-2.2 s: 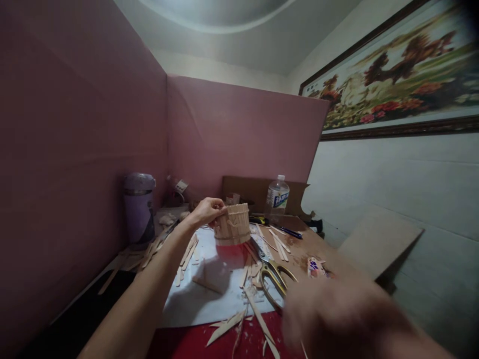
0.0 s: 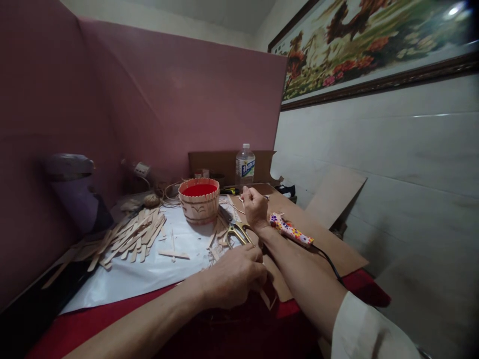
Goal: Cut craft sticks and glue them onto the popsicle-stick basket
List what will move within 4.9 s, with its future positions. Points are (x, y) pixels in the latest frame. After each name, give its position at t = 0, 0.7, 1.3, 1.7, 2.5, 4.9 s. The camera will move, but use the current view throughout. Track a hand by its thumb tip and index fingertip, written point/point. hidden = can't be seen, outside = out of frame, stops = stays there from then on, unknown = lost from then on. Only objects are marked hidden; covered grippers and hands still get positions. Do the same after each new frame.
angle-cut craft stick: (264, 295) (199, 218) hidden hidden hidden hidden
left hand: (261, 285)/(263, 289) (201, 221)/(198, 226) (207, 232)/(207, 235) (219, 244)/(221, 249) (218, 221)/(214, 224) (212, 214)/(209, 219)
right hand: (245, 188)/(243, 200) (262, 185)/(253, 192) (252, 186)/(247, 197) (248, 189)/(244, 199) (214, 213)/(219, 222) unknown

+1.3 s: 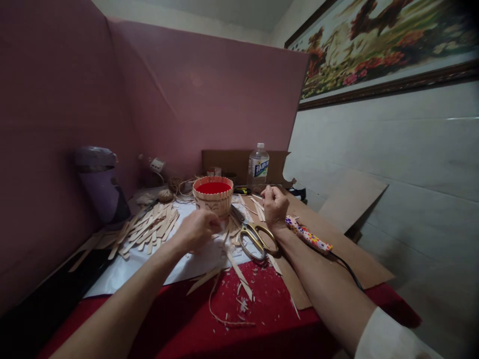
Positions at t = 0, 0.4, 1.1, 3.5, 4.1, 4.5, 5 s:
gold-handled scissors: (249, 230) (249, 230) (249, 230) hidden (254, 242) stops
left hand: (220, 230)/(220, 233) (232, 242)/(234, 247) (233, 219)/(229, 222) (229, 212)/(225, 217) (229, 209)/(227, 216) (231, 210)/(229, 219) (235, 211)/(230, 220)
right hand: (268, 186)/(262, 197) (264, 188)/(258, 198) (229, 210)/(234, 220) unknown

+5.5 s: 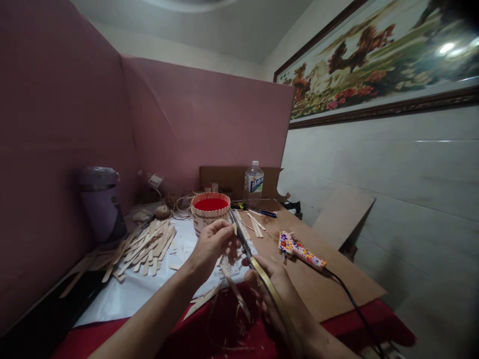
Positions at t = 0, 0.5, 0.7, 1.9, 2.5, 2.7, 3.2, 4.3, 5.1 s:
gold-handled scissors: (253, 262) (252, 262) (253, 259) hidden (268, 231) (270, 230) (269, 227) hidden (247, 258)
small craft stick piece: (234, 228) (235, 229) (236, 231) (241, 239) (242, 239) (242, 238) (242, 245) (228, 227) (228, 227)
left hand: (237, 226)/(233, 235) (238, 226)/(233, 235) (237, 229)/(233, 239) (236, 232)/(239, 243) (238, 235)/(240, 245) (239, 238)/(240, 247) (237, 239)/(243, 253) (229, 226)/(227, 236) (229, 224)/(226, 236)
right hand: (240, 274)/(241, 274) (238, 277)/(240, 270) (249, 265)/(241, 267) unknown

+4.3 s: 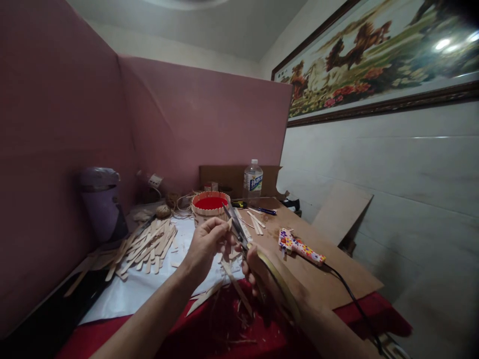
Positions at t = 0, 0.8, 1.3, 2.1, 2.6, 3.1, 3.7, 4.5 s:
gold-handled scissors: hidden (248, 255) (248, 255) (249, 257) (249, 260) (256, 247) (270, 229) (268, 232)
small craft stick piece: (229, 224) (229, 225) (228, 225) (230, 225) (235, 228) (239, 231) (248, 240) (245, 238)

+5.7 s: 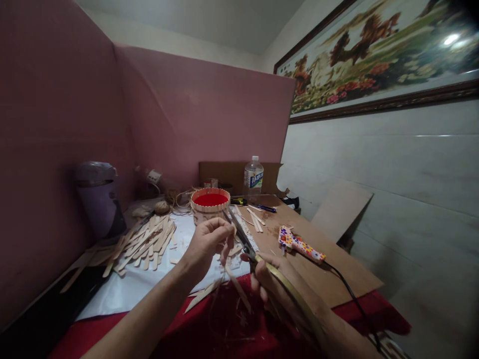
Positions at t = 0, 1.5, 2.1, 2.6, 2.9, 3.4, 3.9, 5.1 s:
popsicle-stick basket with red lining: (210, 204) (210, 204) (210, 204) (210, 204) (210, 204) (210, 204) (212, 209) (220, 208)
gold-handled scissors: (256, 259) (254, 261) (254, 259) (261, 244) (249, 243) (245, 265) stops
small craft stick piece: (233, 227) (233, 226) (236, 231) (230, 228) (230, 230) (231, 233) (231, 219) (234, 209)
left hand: (235, 227)/(230, 236) (235, 225)/(230, 236) (237, 230)/(234, 239) (229, 228)/(229, 234) (231, 231)/(229, 239) (236, 239)/(237, 241) (197, 214)/(205, 198) (223, 196)/(211, 196)
right hand: (259, 260)/(256, 286) (243, 272)/(243, 276) (246, 264)/(250, 278) (255, 249)/(257, 239) (259, 249)/(256, 243) (231, 233)/(227, 237) (230, 220)/(231, 220) (239, 213)/(235, 214)

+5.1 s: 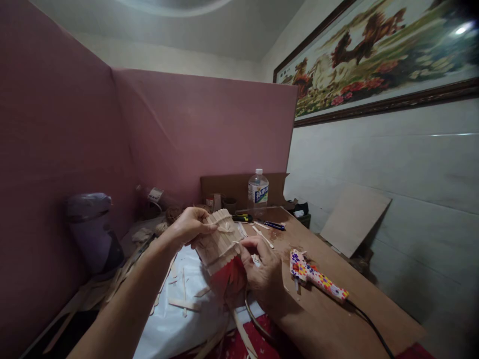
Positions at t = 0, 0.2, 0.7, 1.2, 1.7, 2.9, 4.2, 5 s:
small craft stick piece: (238, 242) (236, 244) (229, 237) (224, 238) stops
left hand: (225, 227)/(212, 227) (223, 228)/(208, 227) (225, 229)/(212, 230) (226, 229)/(213, 230) (224, 229)/(213, 230) (219, 217)/(209, 232) (222, 235)/(212, 234) (225, 238)/(216, 237)
right hand: (244, 247)/(240, 248) (242, 247)/(238, 250) (231, 247)/(229, 249) (231, 248)/(224, 242) (230, 252)/(222, 237) (227, 257)/(222, 240) (227, 261)/(221, 242) (227, 262)/(220, 243)

